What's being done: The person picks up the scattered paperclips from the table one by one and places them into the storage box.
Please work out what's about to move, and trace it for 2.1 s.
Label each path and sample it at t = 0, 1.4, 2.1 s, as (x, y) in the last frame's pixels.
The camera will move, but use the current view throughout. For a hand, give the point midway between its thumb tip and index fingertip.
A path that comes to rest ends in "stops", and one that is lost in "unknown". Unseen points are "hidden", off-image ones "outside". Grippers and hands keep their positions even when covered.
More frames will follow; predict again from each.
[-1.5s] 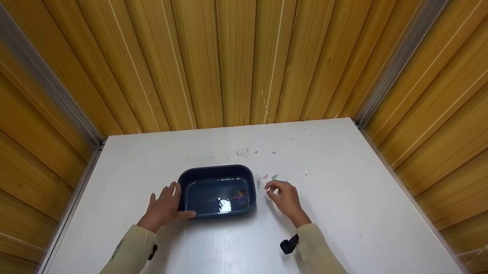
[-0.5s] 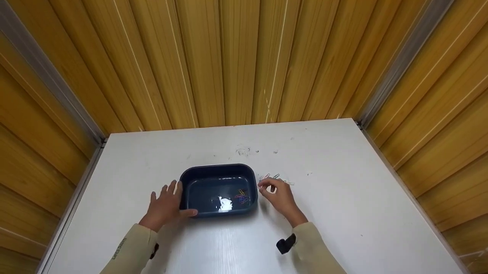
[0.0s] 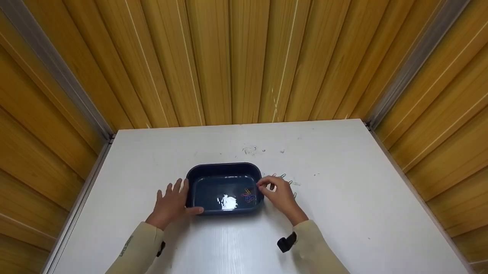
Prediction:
right hand: (262, 188) (277, 182) (285, 182)

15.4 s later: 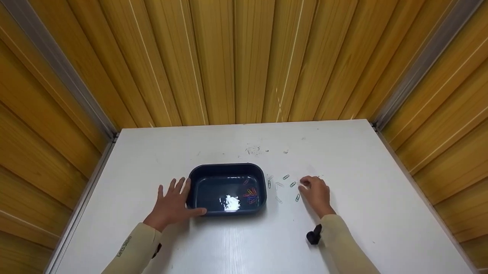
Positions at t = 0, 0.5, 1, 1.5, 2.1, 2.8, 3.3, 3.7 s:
white paperclip: (300, 185) (300, 185) (300, 184) (300, 185) (299, 183) (294, 178) (288, 175) (281, 175)
right hand: (305, 186) (303, 187) (304, 188) (304, 187) (305, 185) (300, 181) (293, 178) (285, 178)

